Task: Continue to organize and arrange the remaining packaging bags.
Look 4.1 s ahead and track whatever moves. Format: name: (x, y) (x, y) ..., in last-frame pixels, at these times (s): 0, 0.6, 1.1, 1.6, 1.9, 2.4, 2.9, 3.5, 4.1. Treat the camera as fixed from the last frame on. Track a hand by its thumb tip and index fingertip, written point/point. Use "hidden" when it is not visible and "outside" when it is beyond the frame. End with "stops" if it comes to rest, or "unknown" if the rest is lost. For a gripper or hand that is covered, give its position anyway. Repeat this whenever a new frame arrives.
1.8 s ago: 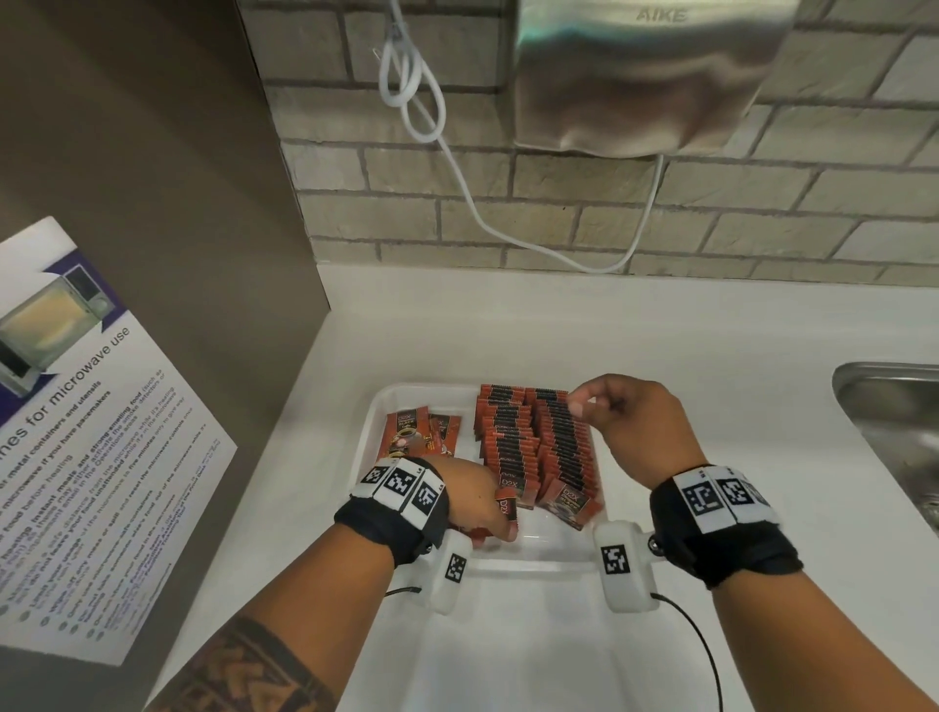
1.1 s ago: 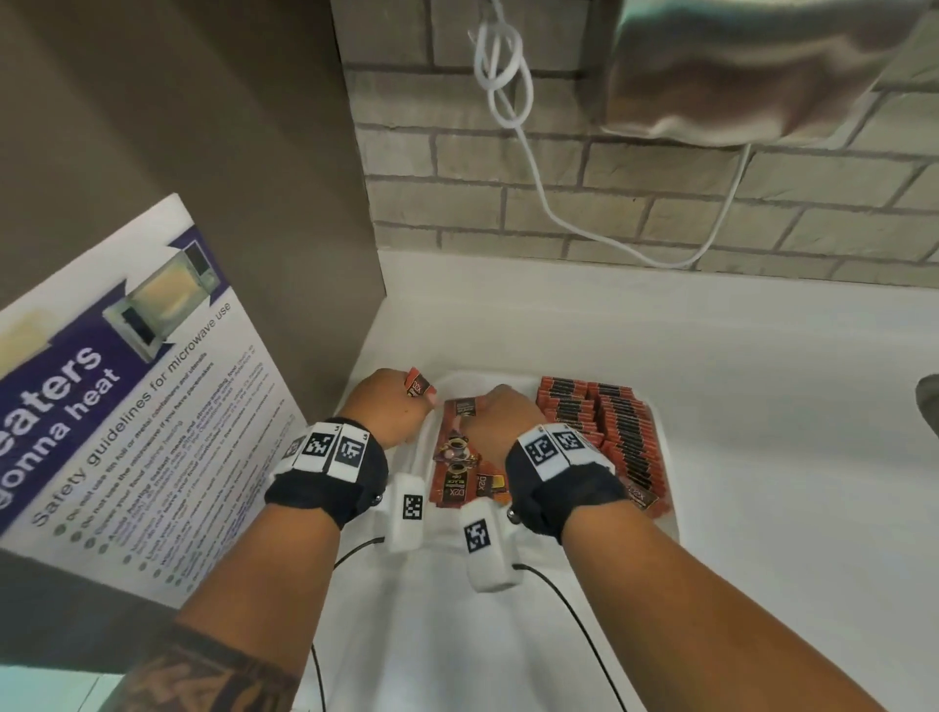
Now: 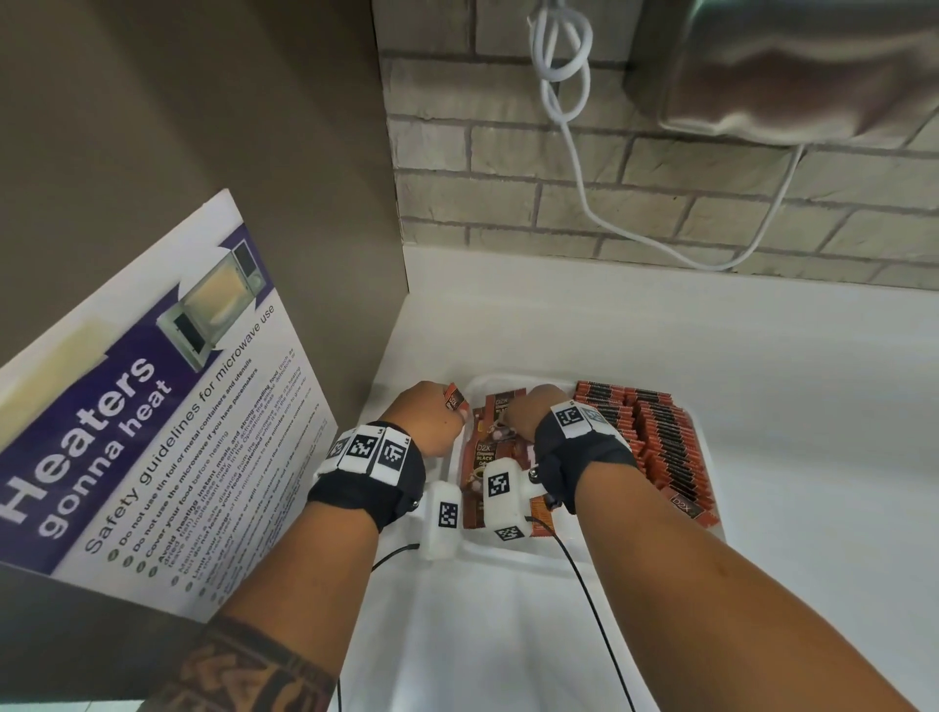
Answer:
small orange coffee sachet: (455, 398) (446, 386) (456, 350) hidden hidden hidden hidden hidden hidden
bunch of orange coffee sachets: (497, 418) (515, 406) (512, 364) (517, 363) (558, 366) (526, 352) (537, 433) hidden hidden
orange and black coffee sachet: hidden hidden hidden hidden hidden (553, 353) (558, 351) (534, 395) (536, 393)
left hand: (462, 407)/(454, 425) (454, 394)/(453, 411) (494, 333)/(508, 368) (532, 354)/(543, 348) (570, 368)/(583, 360) (565, 388)/(557, 355) (537, 436)/(520, 441) (526, 440)/(535, 428) (545, 429)/(540, 421)
right hand: (510, 405)/(507, 410) (523, 400)/(530, 389) (517, 361)/(522, 364) (593, 366)/(594, 349) (564, 375)/(580, 362) (578, 341)/(582, 339) (578, 330)/(581, 331) (550, 379)/(555, 383) (560, 384)/(557, 381)

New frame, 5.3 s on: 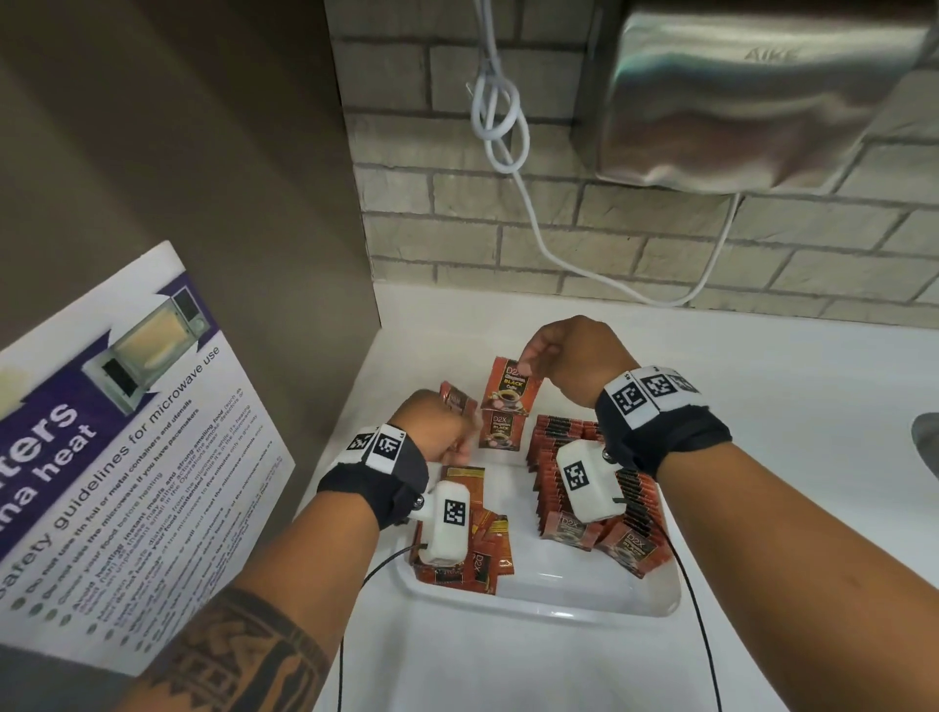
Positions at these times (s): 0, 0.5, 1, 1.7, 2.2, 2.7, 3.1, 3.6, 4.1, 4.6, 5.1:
bunch of orange coffee sachets: (456, 399) hidden hidden hidden (476, 398) hidden hidden hidden hidden hidden hidden
orange and black coffee sachet: (511, 386) (502, 428) (502, 429) (508, 431) (508, 431) hidden hidden hidden hidden hidden hidden
orange and black coffee sachet: hidden hidden hidden hidden (494, 395) (502, 426) (499, 430) (498, 430) (507, 435) stops
orange and black coffee sachet: hidden hidden hidden hidden hidden hidden hidden hidden hidden (499, 428) (505, 399)
left hand: (477, 430)/(477, 433) (494, 469)/(486, 478) (494, 463)/(486, 474) (497, 467)/(492, 468) (509, 429)/(513, 414) (490, 470)/(478, 481) (509, 473)/(487, 480) (513, 470)/(491, 480) (501, 468)/(491, 472) (501, 470)/(514, 457) (487, 444)/(491, 438)
right hand: (524, 362)/(524, 366) (517, 410)/(508, 416) (517, 419)/(511, 418) (527, 401)/(517, 399) (508, 387)/(509, 383) (520, 407)/(510, 413) (523, 423)/(514, 424) (522, 418)/(514, 421) (532, 405)/(512, 414) (515, 424)/(509, 424) (526, 388)/(523, 387)

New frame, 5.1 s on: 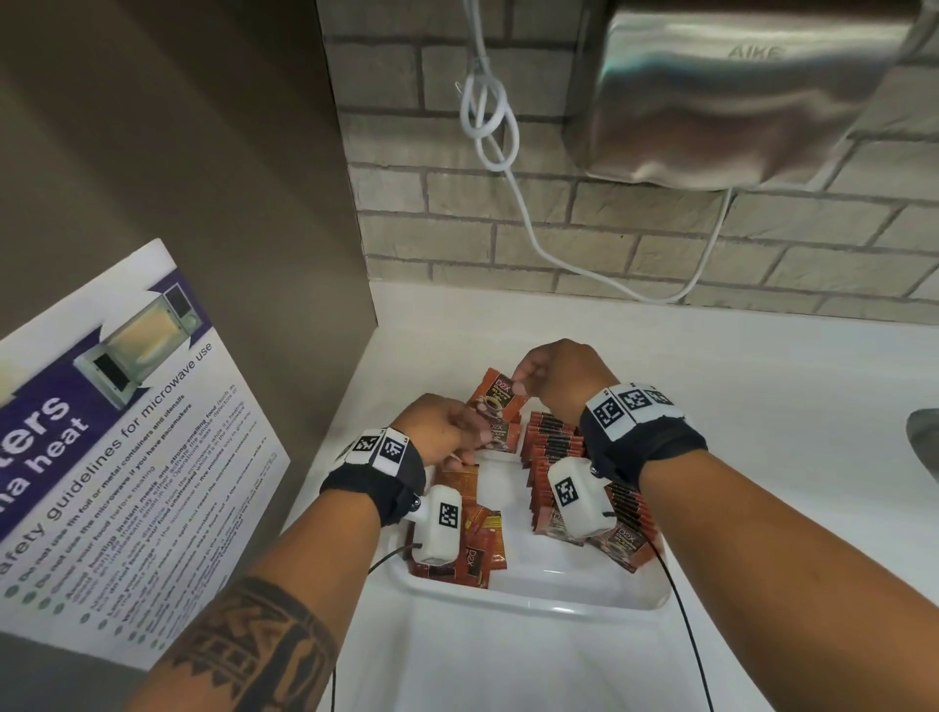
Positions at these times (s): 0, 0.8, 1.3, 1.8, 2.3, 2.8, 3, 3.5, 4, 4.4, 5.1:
orange and black coffee sachet: (497, 395) (491, 426) (491, 424) (498, 427) (496, 433) (496, 433) (496, 433) (496, 433) (496, 433) hidden hidden
bunch of orange and yellow sachets: (474, 529) (474, 529) (474, 529) (474, 529) (474, 529) (456, 533) (449, 545) (448, 541) (450, 526) (490, 455) (564, 459)
left hand: (480, 440)/(484, 434) (479, 454)/(481, 457) (486, 459)/(489, 462) (494, 457)/(489, 452) (459, 463)/(471, 457) (444, 502)/(456, 477) (440, 501)/(455, 481) (430, 527)/(439, 517) (428, 516)/(442, 514) (494, 406)/(485, 415) (538, 437)/(552, 410)
right hand: (519, 384)/(515, 383) (515, 429)/(513, 426) (522, 425)/(519, 425) (520, 419)/(513, 419) (524, 424)/(507, 439) (479, 533)/(489, 514) (472, 520)/(486, 489) (461, 539)/(476, 533) (447, 540)/(458, 538) (493, 439)/(492, 438) (569, 429)/(584, 412)

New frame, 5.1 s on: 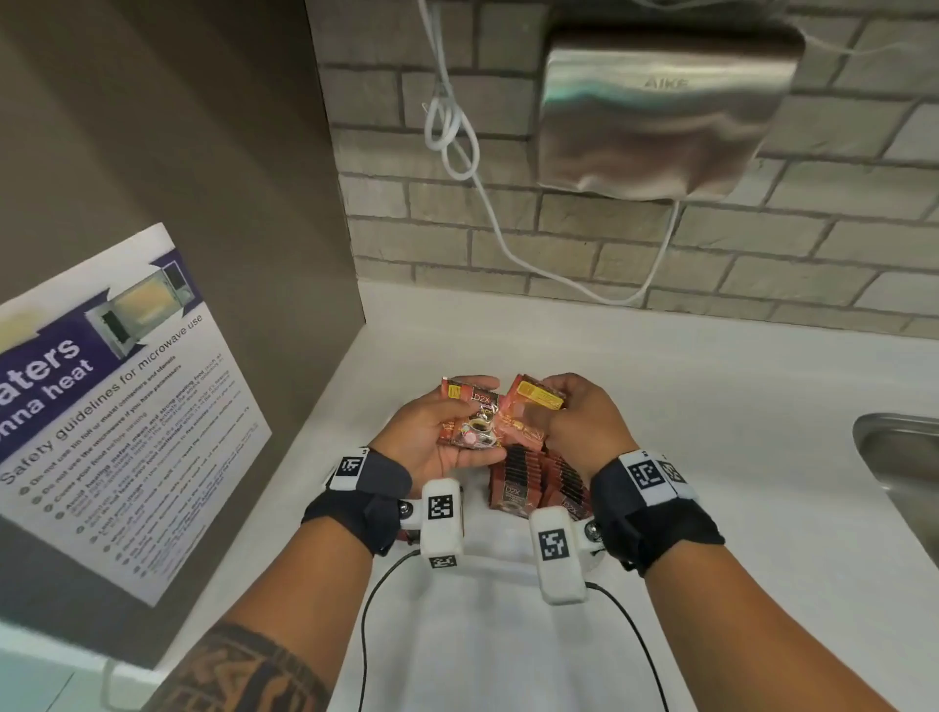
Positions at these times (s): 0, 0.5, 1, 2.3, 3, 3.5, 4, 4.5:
bunch of orange and yellow sachets: (491, 417) (469, 394) (439, 385) (443, 386) (468, 387) (458, 376) (451, 373) (484, 382)
left hand: (483, 409)/(501, 388) (478, 395)/(486, 372) (463, 389)/(473, 366) (453, 359)/(470, 371) (477, 364)/(486, 368) (479, 390)/(464, 360) (469, 382)/(460, 370) (481, 407)/(495, 370)
right hand: (513, 404)/(529, 391) (471, 444)/(493, 412) (513, 398)/(515, 379) (494, 377)/(503, 364) (476, 403)/(488, 372) (490, 388)/(494, 368) (499, 423)/(490, 371) (466, 400)/(467, 384)

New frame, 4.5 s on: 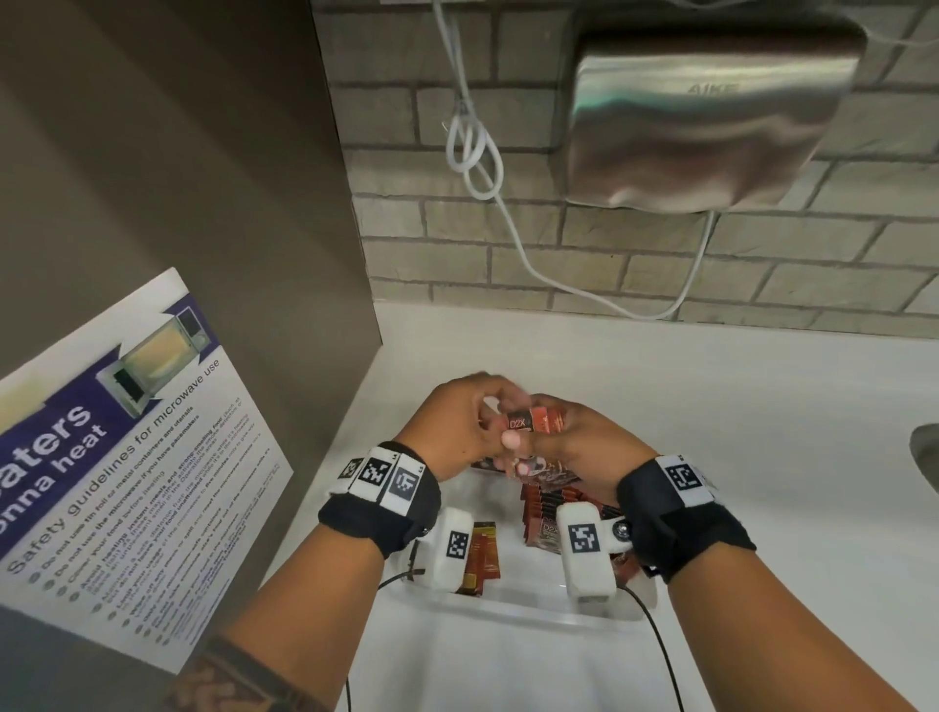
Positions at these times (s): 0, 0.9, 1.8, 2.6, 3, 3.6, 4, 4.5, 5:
bunch of orange and yellow sachets: (528, 430) (507, 417) (469, 420) (481, 482) (480, 482) (466, 470) (474, 471) (471, 469) (460, 438)
orange and black coffee sachet: hidden hidden (494, 420) (488, 443) (486, 439) (488, 439) (488, 439) (488, 439) hidden
left hand: (516, 445)/(530, 403) (520, 410)/(496, 358) (507, 440)/(503, 405) (482, 499)/(477, 497) (484, 494)/(481, 495) (483, 491)/(483, 481) (493, 490)/(488, 491) (493, 484)/(491, 477) (487, 462)/(493, 446)
right hand: (502, 439)/(500, 418) (513, 414)/(501, 417) (505, 396)/(506, 393) (508, 441)/(496, 449) (512, 440)/(499, 448) (509, 433)/(501, 428) (516, 441)/(504, 445) (511, 424)/(502, 425) (498, 419)/(497, 419)

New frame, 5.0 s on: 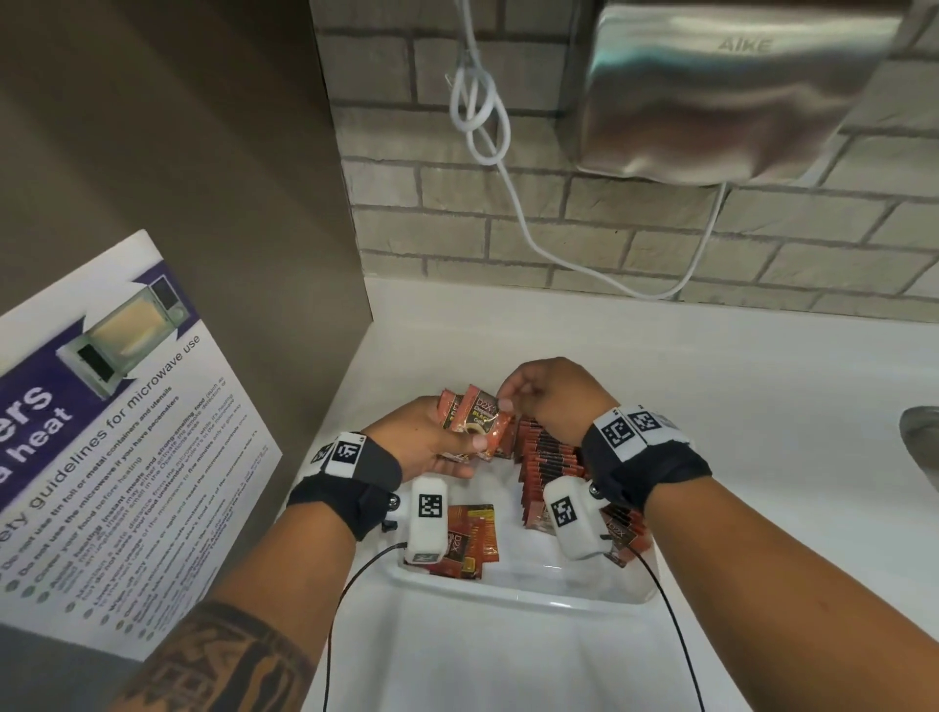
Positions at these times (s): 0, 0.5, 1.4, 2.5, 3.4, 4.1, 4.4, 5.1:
bunch of orange and yellow sachets: (459, 420) hidden hidden hidden (471, 465) (463, 448) hidden hidden
left hand: (489, 445)/(493, 428) (450, 443)/(435, 461) (480, 477)/(476, 477) (480, 480)/(484, 485) (484, 482)/(491, 471) (471, 482)/(458, 484) (494, 489)/(480, 490) (499, 478)/(483, 487)
right hand: (500, 401)/(498, 400) (519, 407)/(506, 419) (508, 420)/(500, 424) (517, 424)/(500, 430) (500, 442)/(493, 446) (496, 415)/(492, 416) (504, 437)/(486, 431) (507, 440)/(488, 432)

